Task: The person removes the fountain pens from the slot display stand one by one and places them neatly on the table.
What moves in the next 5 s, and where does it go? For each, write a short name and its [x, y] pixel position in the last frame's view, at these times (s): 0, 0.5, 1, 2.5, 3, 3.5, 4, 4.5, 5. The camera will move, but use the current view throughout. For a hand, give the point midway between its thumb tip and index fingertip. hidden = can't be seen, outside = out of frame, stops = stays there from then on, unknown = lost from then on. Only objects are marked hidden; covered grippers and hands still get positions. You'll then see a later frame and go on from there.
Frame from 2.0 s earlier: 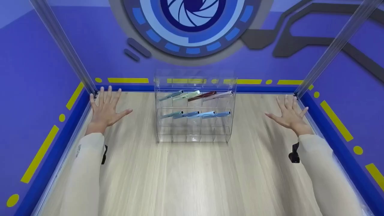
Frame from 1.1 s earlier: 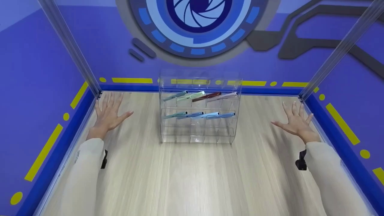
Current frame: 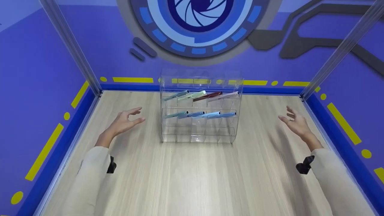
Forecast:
steel blue fountain pen: [224, 115] [224, 115] [224, 115] [224, 115] [223, 116] [226, 116] [232, 116] [239, 114] [244, 114]
left hand: [146, 115] [155, 116] [162, 119] stops
right hand: [284, 113] [275, 112] [260, 115] [231, 116] [227, 117] [231, 116] [238, 116] [245, 113] [251, 111]

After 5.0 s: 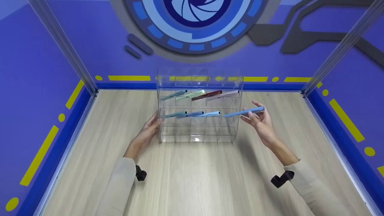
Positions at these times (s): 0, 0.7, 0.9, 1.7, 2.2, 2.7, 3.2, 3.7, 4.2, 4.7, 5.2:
steel blue fountain pen: [245, 112] [252, 119] [252, 123] [254, 133] [250, 142] [244, 148] [243, 150] stops
right hand: [252, 109] [255, 112] [254, 116] [253, 128] [250, 136] [245, 140] [243, 143] [242, 144] [242, 145] [245, 143] [243, 137]

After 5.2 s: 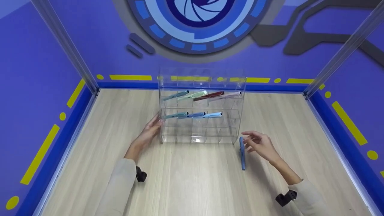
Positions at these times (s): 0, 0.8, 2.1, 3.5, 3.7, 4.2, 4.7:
pale blue fountain pen: [211, 115] [211, 115] [211, 116] [234, 117] [239, 122] [249, 129] [255, 135]
right hand: [245, 138] [229, 124] [214, 117] [242, 114] [247, 116] [252, 122] [257, 130]

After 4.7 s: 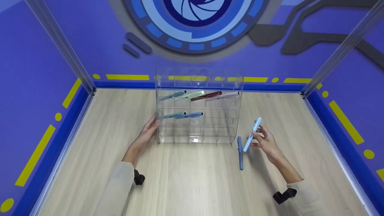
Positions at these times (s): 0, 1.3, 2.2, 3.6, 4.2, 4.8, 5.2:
pale blue fountain pen: [253, 134] [250, 153] stops
right hand: [255, 130] [250, 148] [253, 147] [221, 129] [206, 117] [194, 117] [203, 113]

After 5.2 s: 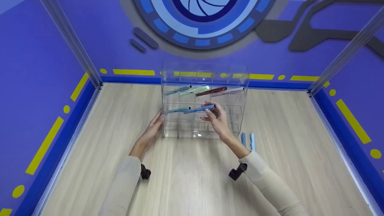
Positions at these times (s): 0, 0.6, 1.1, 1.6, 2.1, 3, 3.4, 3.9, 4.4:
medium blue fountain pen: [199, 109] [231, 118] [255, 136] [262, 148] [268, 149] [263, 151] stops
right hand: [208, 108] [244, 106] [262, 122] [267, 134] [269, 139] [264, 142] [263, 141] [264, 140] [266, 137]

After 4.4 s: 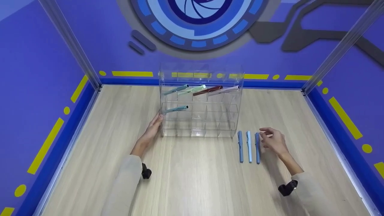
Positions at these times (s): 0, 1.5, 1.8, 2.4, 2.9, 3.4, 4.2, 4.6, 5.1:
teal green fountain pen: [176, 109] [176, 109] [176, 109] [176, 109] [175, 109] [181, 108] [200, 107] [209, 111] [221, 116]
right hand: [262, 134] [206, 115] [197, 112] [186, 111] [179, 110] [187, 108] [208, 105] [217, 106] [227, 109]

